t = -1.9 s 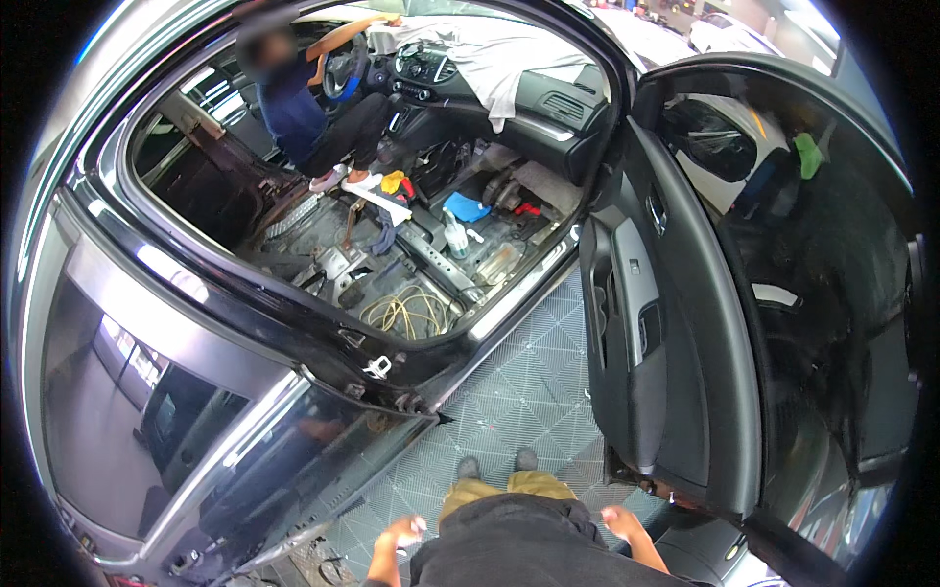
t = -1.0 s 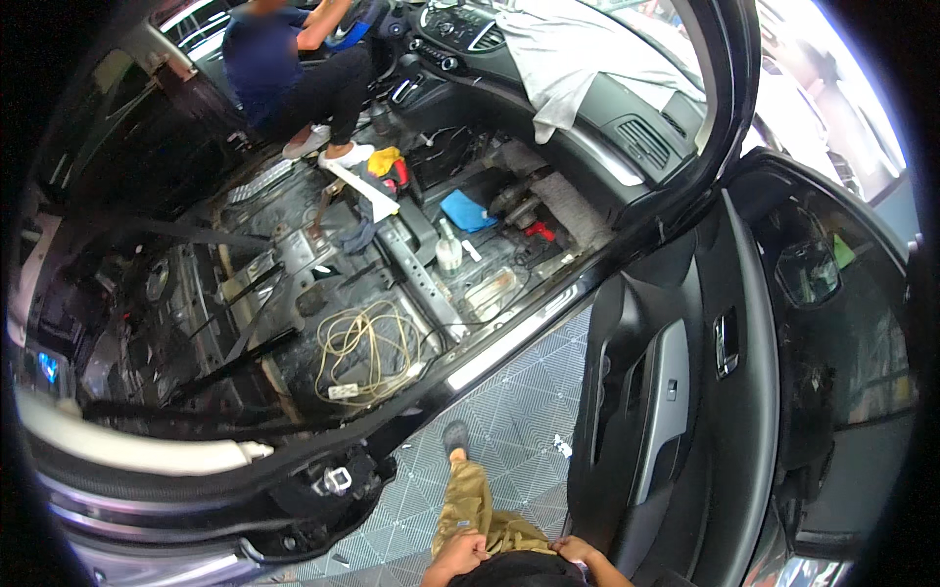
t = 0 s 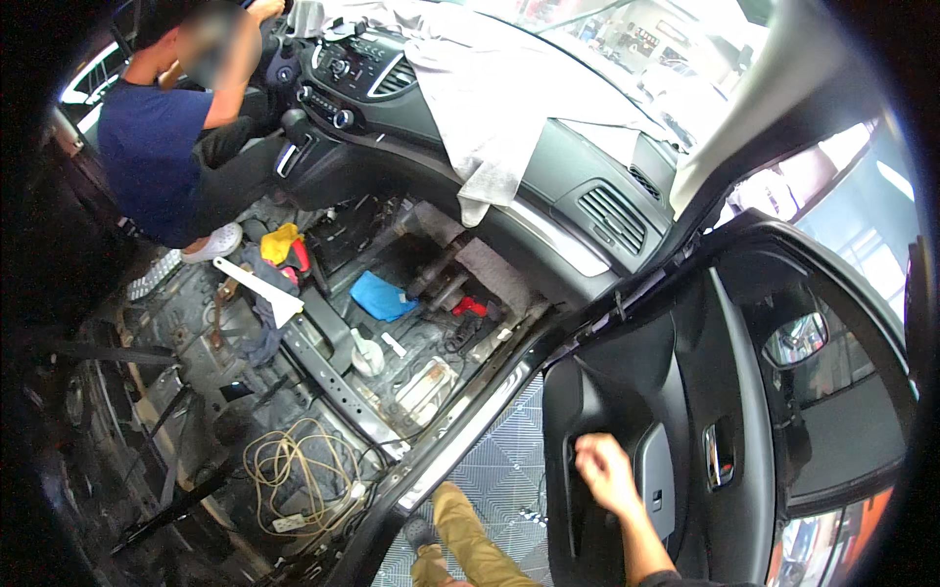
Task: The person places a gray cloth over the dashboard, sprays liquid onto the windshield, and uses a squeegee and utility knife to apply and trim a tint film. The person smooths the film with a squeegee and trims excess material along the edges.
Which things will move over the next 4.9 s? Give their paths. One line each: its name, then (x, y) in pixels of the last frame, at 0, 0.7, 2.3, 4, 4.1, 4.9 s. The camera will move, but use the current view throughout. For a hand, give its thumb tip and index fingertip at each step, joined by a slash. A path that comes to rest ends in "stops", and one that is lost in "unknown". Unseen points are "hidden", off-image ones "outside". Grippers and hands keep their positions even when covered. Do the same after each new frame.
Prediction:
translucent spray bottle with gray-green trigger: (366, 355) (366, 355) (366, 355) (358, 302) (360, 301) (394, 240)
left hand: outside outside (311, 535)/(318, 535) (382, 321)/(375, 308) (384, 320)/(378, 307) (408, 257)/(404, 247)
right hand: (582, 460)/(582, 449) (678, 211)/(680, 202) (670, 194)/(673, 181) (693, 228)/(704, 222) (693, 228)/(704, 222) (681, 231)/(689, 225)

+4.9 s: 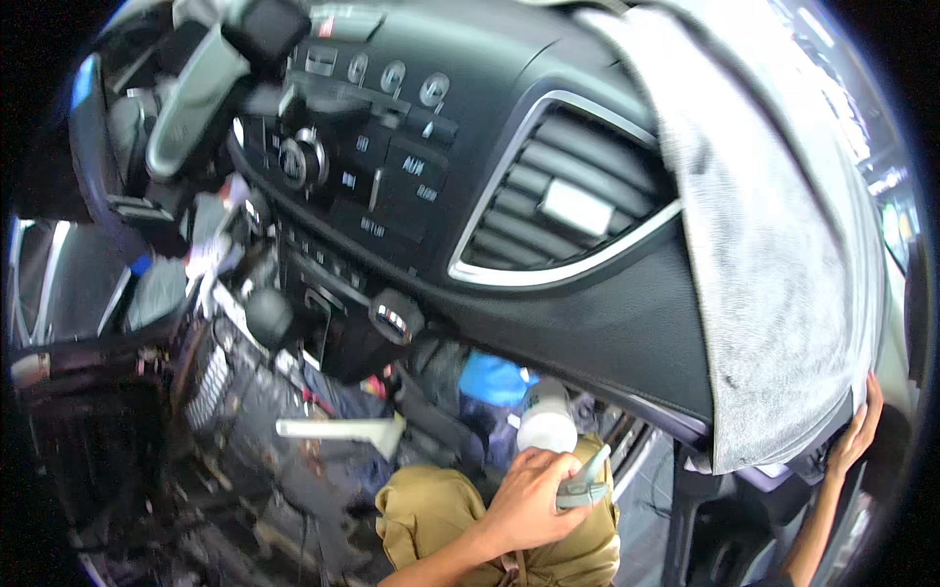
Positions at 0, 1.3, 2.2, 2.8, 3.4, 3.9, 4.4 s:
translucent spray bottle with gray-green trigger: (548, 430) (600, 509) (605, 542) (582, 423) (526, 444) (505, 454) (524, 440)
large gray cloth: (771, 235) (771, 235) (754, 142) (735, 132) stops
left hand: (587, 499)/(575, 472) (633, 548)/(656, 479) (728, 374)/(768, 340) (792, 324)/(827, 257) (789, 328)/(807, 236) (788, 331)/(804, 236) (811, 330)/(801, 242)
right hand: (863, 405)/(870, 379) (860, 405)/(869, 394) (656, 511)/(659, 479) (598, 398)/(602, 401) (522, 429)/(531, 412) (516, 455)/(524, 427) (819, 353)/(835, 327)

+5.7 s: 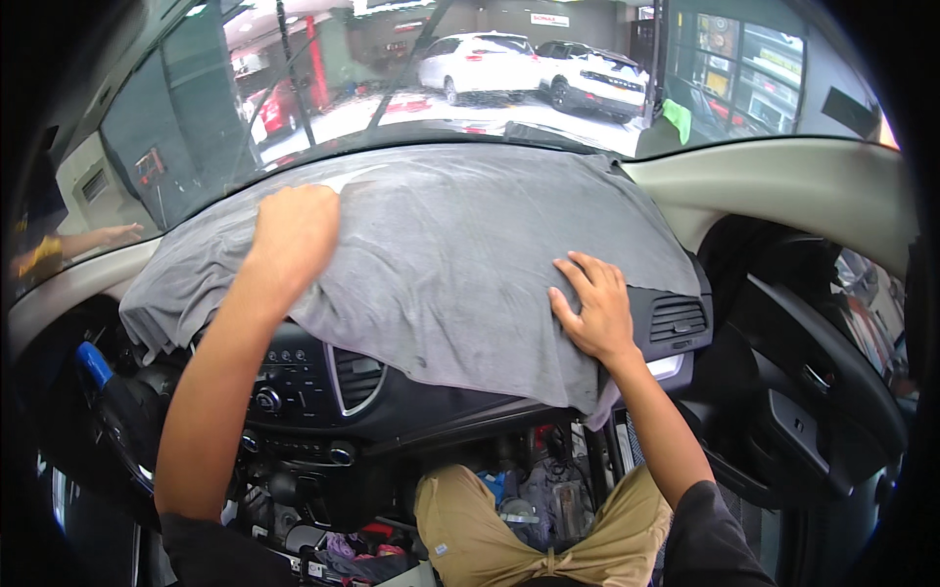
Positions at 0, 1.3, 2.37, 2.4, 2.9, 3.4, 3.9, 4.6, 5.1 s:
white long-handled squeegee: (336, 183) (605, 175) (654, 229) (669, 237) (727, 291) (619, 172) (610, 173) stops
left hand: (327, 214)/(315, 216) (642, 335)/(643, 305) (637, 301)/(620, 299) (638, 285)/(622, 278) (638, 220)/(628, 223) (674, 262)/(670, 254) (667, 270)/(673, 256) (665, 282)/(673, 260) (676, 304)/(690, 279)
right hand: (557, 293)/(565, 264) (623, 199)/(626, 198) (698, 312)/(697, 282) (716, 332)/(716, 299) (762, 403)/(766, 370) (636, 190)/(639, 192) (618, 190)/(629, 198) stops

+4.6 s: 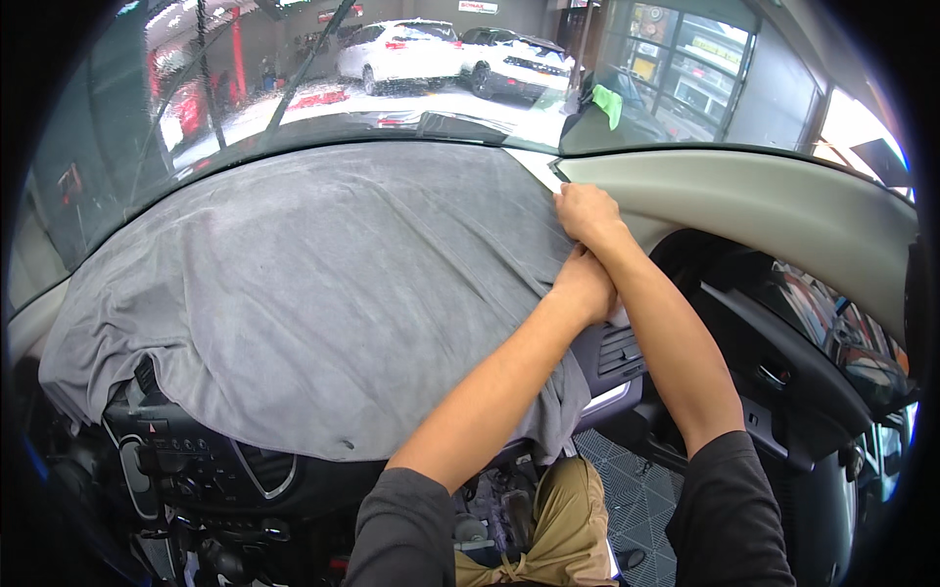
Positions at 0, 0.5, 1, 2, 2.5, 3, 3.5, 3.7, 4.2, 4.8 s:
large gray cloth: (341, 286) (339, 287) (335, 292) (332, 298) (339, 293) (323, 298) (313, 296) (310, 298) (349, 289) (349, 289)
white long-handled squeegee: (546, 175) (542, 175) (542, 171) (545, 170) (549, 167) (500, 154) (407, 143) (388, 162) (343, 224) (343, 224)
left hand: (610, 295)/(618, 269) (625, 321)/(638, 288) (635, 323)/(647, 288) (660, 349)/(680, 317) (650, 360)/(671, 322) (651, 351)/(667, 334) (672, 346)/(676, 315) (663, 340)/(665, 311) (644, 349)/(653, 330) (632, 355)/(647, 327)
right hand: (557, 198)/(569, 209) (554, 198)/(566, 207) (550, 188)/(561, 193) (563, 187)/(576, 196) (563, 180)/(579, 187) (529, 180)/(538, 186) (443, 159)/(444, 159) (406, 179)/(418, 182) (676, 481)/(648, 482) (456, 556)/(457, 532)

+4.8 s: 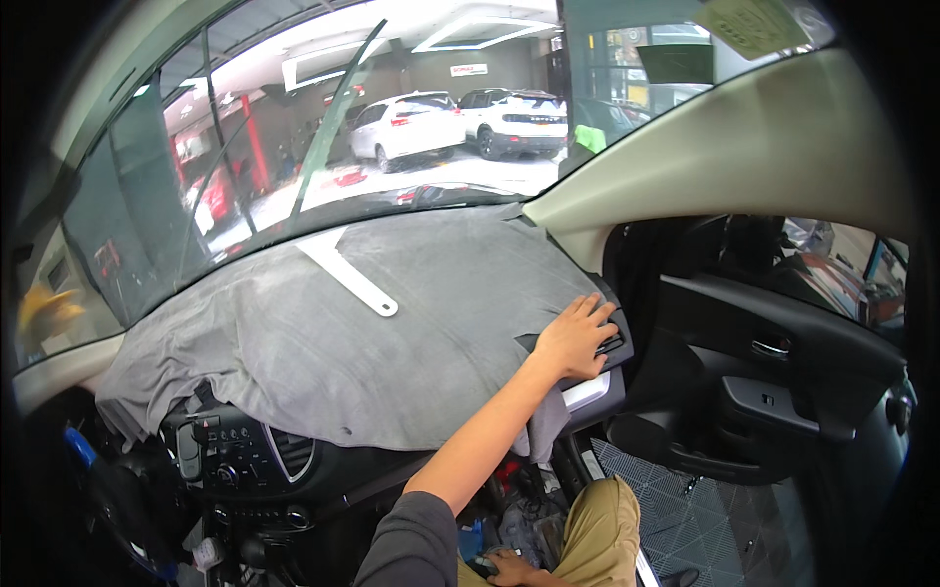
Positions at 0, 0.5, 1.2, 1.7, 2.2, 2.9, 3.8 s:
translucent spray bottle with gray-green trigger: (489, 565) (532, 543) (620, 451) (504, 560) (530, 546) (436, 479) (516, 448)
left hand: (603, 355)/(612, 328) (587, 356)/(598, 327) (425, 368)/(405, 348) (496, 371)/(499, 421) (428, 391)/(418, 383) (355, 351)/(373, 336) (416, 384)/(385, 364)
right hand: (482, 578)/(484, 558) (512, 531)/(528, 507) (623, 301)/(614, 313) (541, 420)/(507, 395) (568, 361)/(537, 354) (427, 325)/(404, 325) (523, 286)/(516, 313)

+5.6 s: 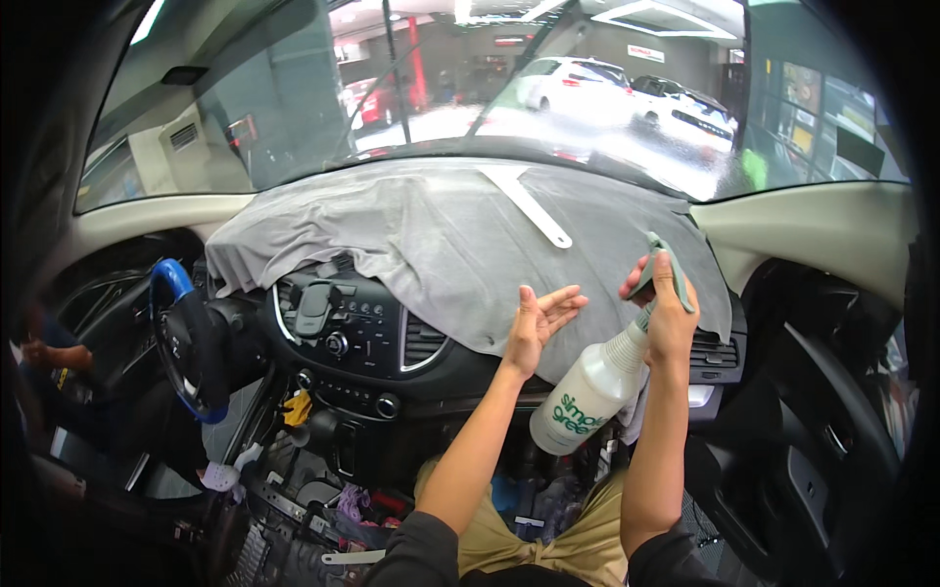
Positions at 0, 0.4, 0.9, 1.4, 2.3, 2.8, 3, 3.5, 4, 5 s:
translucent spray bottle with gray-green trigger: (595, 386) (586, 476) (680, 528) (731, 524) outside (569, 446) (615, 450) (524, 483) (482, 456) (461, 472)
left hand: (513, 284)/(573, 289) (516, 278)/(580, 286) (497, 276)/(562, 289) (496, 275)/(562, 292) (514, 308)/(521, 301) (514, 333)/(505, 309) (514, 334)/(503, 308) (504, 369)/(496, 332) (519, 372)/(503, 331) (535, 347)/(517, 316)
right hand: (662, 249)/(638, 267) (709, 381)/(653, 355) (787, 550)/(766, 492) (780, 477)/(764, 427) (805, 379)/(734, 282) (612, 250)/(587, 280) (677, 299)/(652, 317) (511, 449)/(515, 439) (485, 435)/(490, 422) (586, 312)/(598, 284)

